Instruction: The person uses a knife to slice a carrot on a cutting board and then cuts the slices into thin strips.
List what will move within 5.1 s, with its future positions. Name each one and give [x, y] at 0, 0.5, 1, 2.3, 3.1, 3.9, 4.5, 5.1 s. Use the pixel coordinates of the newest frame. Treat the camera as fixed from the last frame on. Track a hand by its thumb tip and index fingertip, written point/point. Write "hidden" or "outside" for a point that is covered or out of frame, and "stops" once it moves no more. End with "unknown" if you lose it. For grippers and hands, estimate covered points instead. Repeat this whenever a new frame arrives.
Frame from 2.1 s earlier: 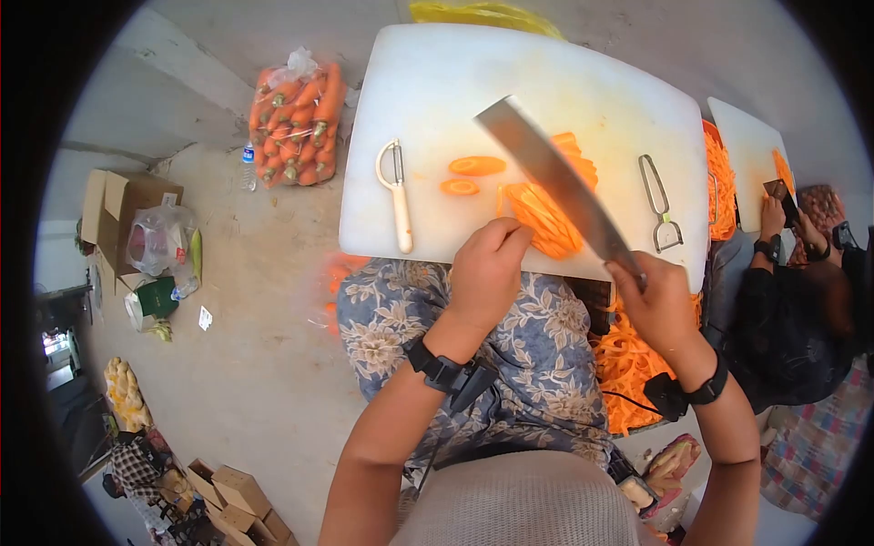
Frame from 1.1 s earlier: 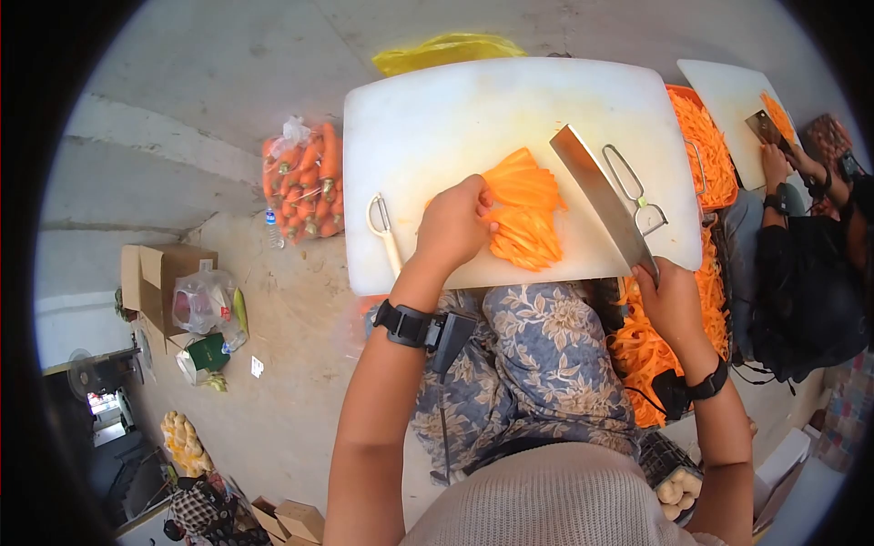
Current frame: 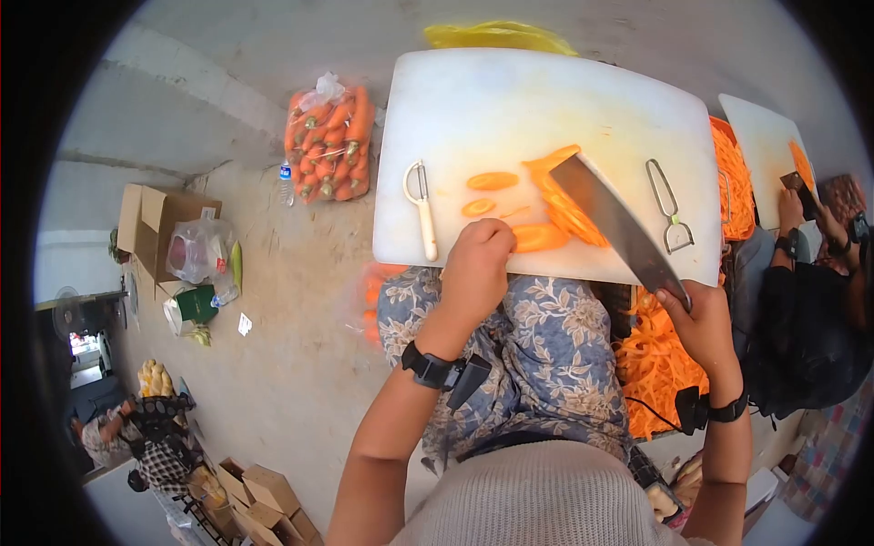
steel cleaver: [617, 225] [645, 216] [645, 210] [643, 205] [643, 202] [643, 203] [639, 201] [548, 253]
small oval carrot slice: [478, 207] [479, 207] [524, 237] [528, 245] hidden [516, 227] [471, 190] [471, 190]
medium oval carrot slice: [492, 180] [492, 180] [492, 180] [492, 199] [530, 235] [537, 248] [555, 250] hidden
long carrot slice: [535, 238] [526, 243] [526, 243] [526, 243] [526, 243] [526, 243] [553, 249] hidden
left hand: [505, 252]/[507, 241] [476, 212]/[473, 198] [520, 247]/[521, 231] [483, 213]/[475, 194] [521, 247]/[522, 224] [511, 235]/[508, 222] [543, 273]/[546, 245] [534, 275]/[544, 257]
right hand: [657, 296]/[665, 291] [668, 286]/[675, 291] [665, 280]/[674, 285] [661, 277]/[669, 278] [662, 274]/[670, 278] [661, 274]/[669, 281] [666, 283]/[674, 284] [630, 295]/[630, 280]

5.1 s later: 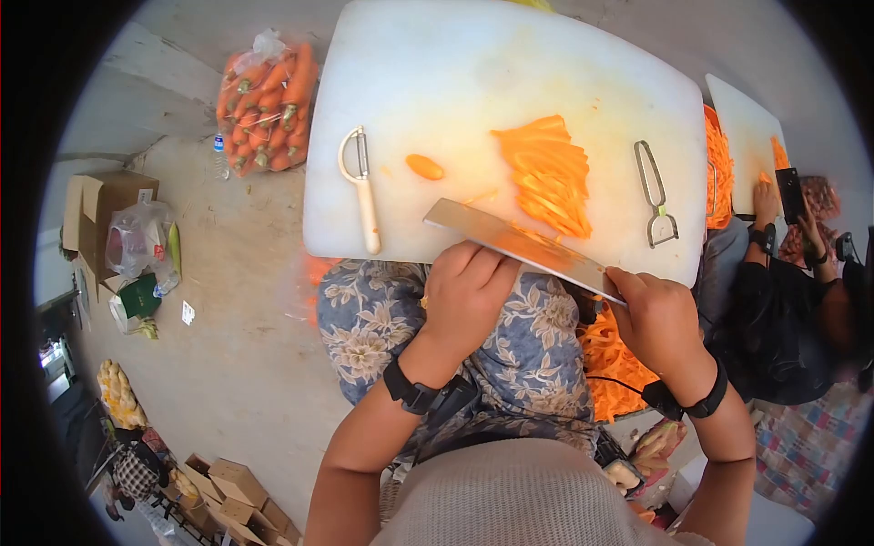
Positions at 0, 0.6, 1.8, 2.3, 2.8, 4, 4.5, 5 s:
steel cleaver: [519, 246] [507, 256] [486, 257] [486, 256] [491, 260] [456, 244] [464, 246] [483, 251]
right hand: [613, 300]/[615, 284] [613, 287]/[606, 267] [599, 284]/[592, 267] [602, 291]/[601, 279] [616, 303]/[602, 273] [587, 285]/[575, 262] [587, 289]/[580, 272] [598, 300]/[595, 288]

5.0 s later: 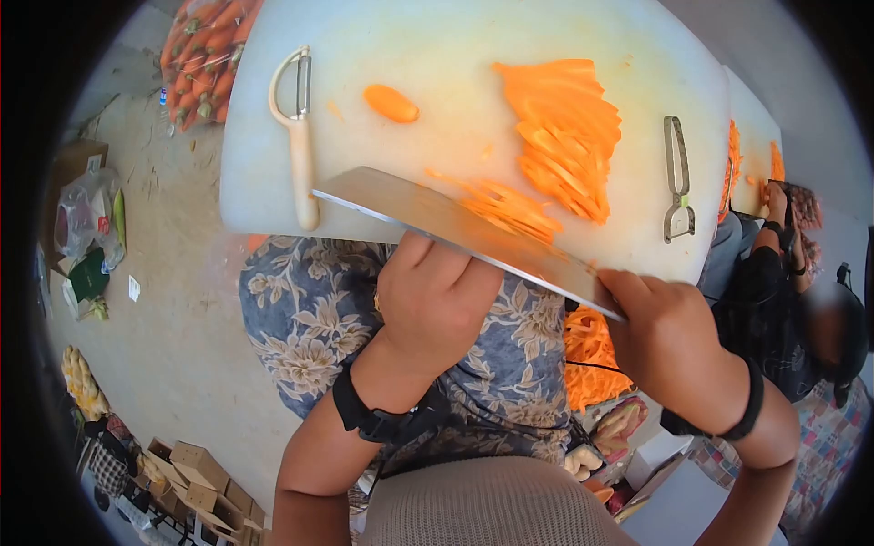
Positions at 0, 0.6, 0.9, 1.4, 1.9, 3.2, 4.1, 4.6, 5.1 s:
steel cleaver: [462, 232] [456, 233] [444, 227] [427, 223] [424, 216] [421, 220] [471, 240] [457, 239] [433, 196]
left hand: [481, 263]/[499, 233] [477, 261]/[496, 230] [473, 256]/[494, 226] [473, 253]/[493, 226] [473, 252]/[492, 226] [471, 258]/[486, 231] [468, 258]/[483, 231] [461, 260]/[477, 234] [468, 254]/[476, 241]
right hand: [611, 312]/[612, 298] [613, 309]/[613, 297] [604, 305]/[592, 277] [593, 304]/[593, 288] [579, 291]/[578, 280] [584, 296]/[583, 288] [610, 327]/[619, 322] [608, 326]/[605, 307] [567, 285]/[578, 273]

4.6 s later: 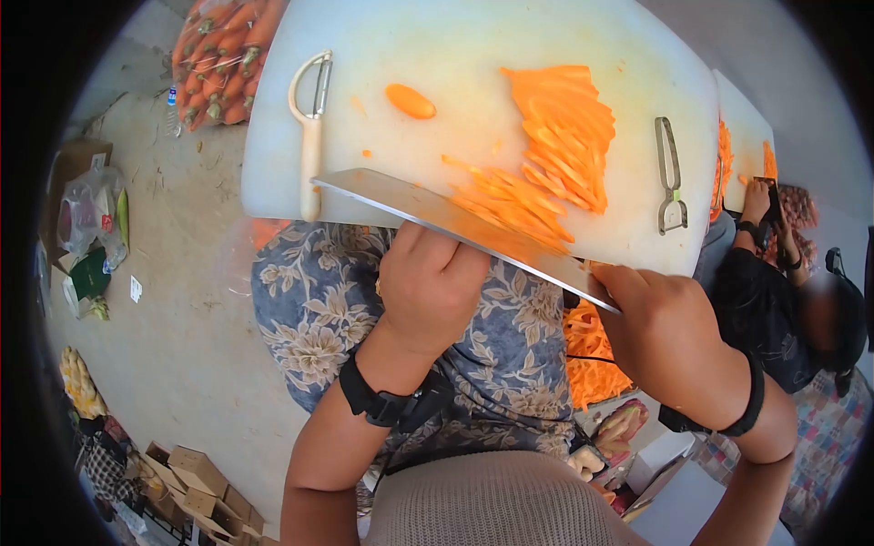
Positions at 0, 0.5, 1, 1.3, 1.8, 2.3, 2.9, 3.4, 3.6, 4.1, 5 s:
steel cleaver: [464, 228] [443, 188] [478, 234] [444, 201] [482, 224] [481, 187] [564, 239] [592, 216] [546, 220] [527, 246] [463, 225]
small oval carrot slice: [410, 101] [410, 101] [410, 101] [410, 101] [410, 101] [410, 101] [411, 98] [501, 202] [505, 208] hidden hidden
left hand: [469, 246]/[484, 220] [475, 240]/[483, 227] [458, 242]/[477, 218] [463, 242]/[480, 218] [464, 238]/[475, 220] [481, 222]/[493, 215] [387, 130]/[390, 97] [494, 215]/[501, 202] [500, 231]/[513, 221] [485, 247]/[506, 225] [489, 250]/[508, 229]
right hand: [606, 307]/[603, 288] [566, 268]/[576, 257] [612, 314]/[607, 295] [570, 279]/[568, 260] [600, 313]/[607, 304] [587, 262]/[601, 262] [631, 323]/[639, 321] [637, 310]/[643, 311] [622, 316]/[634, 316] [643, 323]/[648, 304] [599, 281]/[598, 259]

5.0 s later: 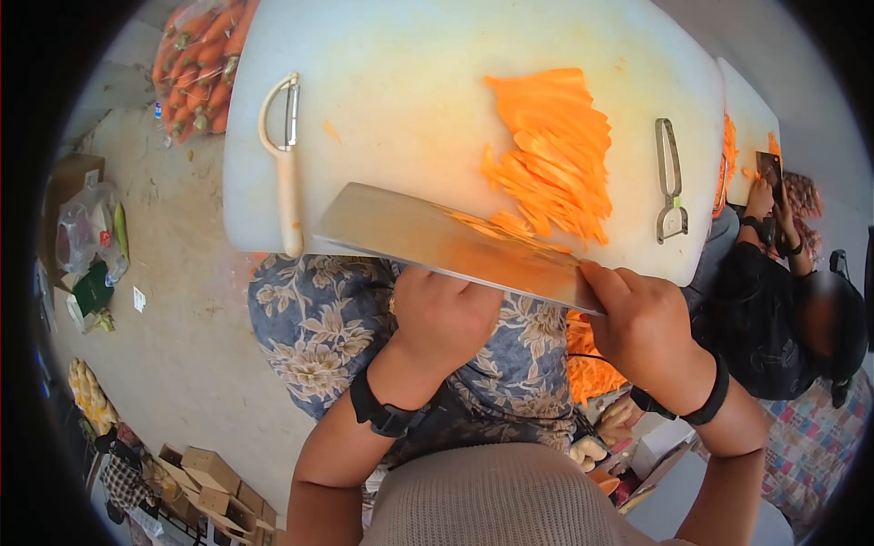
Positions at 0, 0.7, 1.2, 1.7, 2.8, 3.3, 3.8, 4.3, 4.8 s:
steel cleaver: [457, 246] [473, 251] [471, 242] [464, 232] [573, 262] [568, 263] [577, 240] [604, 221] [571, 212]
stack of overlapping carrot slices: [546, 102] [546, 102] [546, 102] [546, 102] [557, 119] [532, 110] [403, 103] [490, 219] [497, 217]
pile of thin carrot strips: [550, 184] [550, 184] [550, 184] [550, 184] [550, 184] [550, 184] [559, 180] [602, 149] [592, 137]
left hand: [485, 273]/[503, 253] [488, 265]/[506, 244] [485, 263]/[501, 244] [479, 285]/[496, 276] [563, 141]/[579, 97] [537, 137]/[551, 93] [418, 121]/[394, 77] [479, 260]/[498, 227] [490, 264]/[507, 196]
right hand: [597, 301]/[596, 281] [614, 321]/[618, 313] [608, 320]/[609, 311] [591, 317]/[591, 301] [649, 326]/[654, 325] [643, 325]/[648, 322] [638, 315]/[642, 313] [654, 316]/[656, 310] [631, 306]/[634, 298]

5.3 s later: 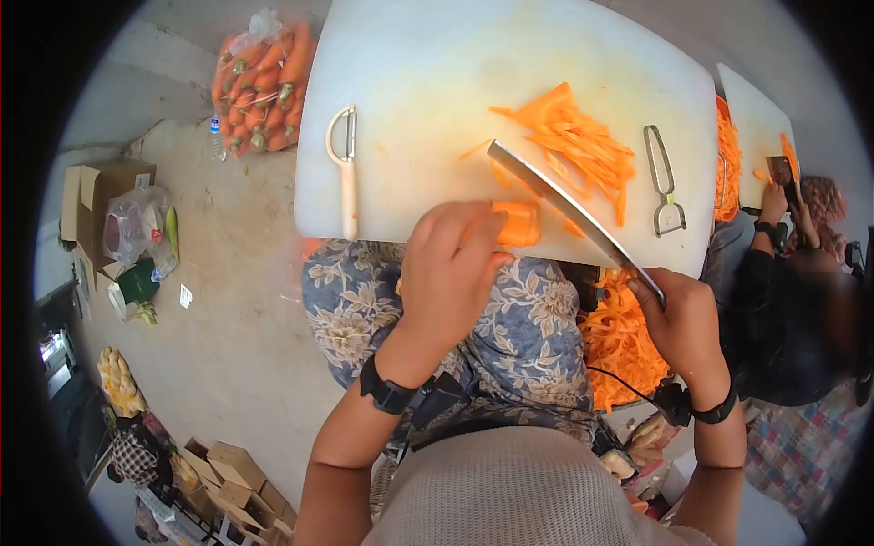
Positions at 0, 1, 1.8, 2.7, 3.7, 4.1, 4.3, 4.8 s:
steel cleaver: [571, 212] [489, 233] [502, 240] [512, 244] [478, 237] [480, 208] [483, 219] [479, 207]
stack of overlapping carrot slices: [508, 224] hidden hidden hidden hidden [483, 222] stops
left hand: [507, 259]/[501, 216] [492, 261]/[500, 243] [493, 261]/[500, 249] [498, 265]/[506, 248] [493, 262]/[502, 247] [498, 250]/[503, 229] stops
right hand: [633, 284]/[637, 275] [618, 267]/[610, 238] [638, 284]/[612, 238] [646, 295]/[618, 244] [610, 275]/[594, 246] [593, 260]/[591, 241] [600, 261]/[598, 248] [589, 253]/[597, 247]

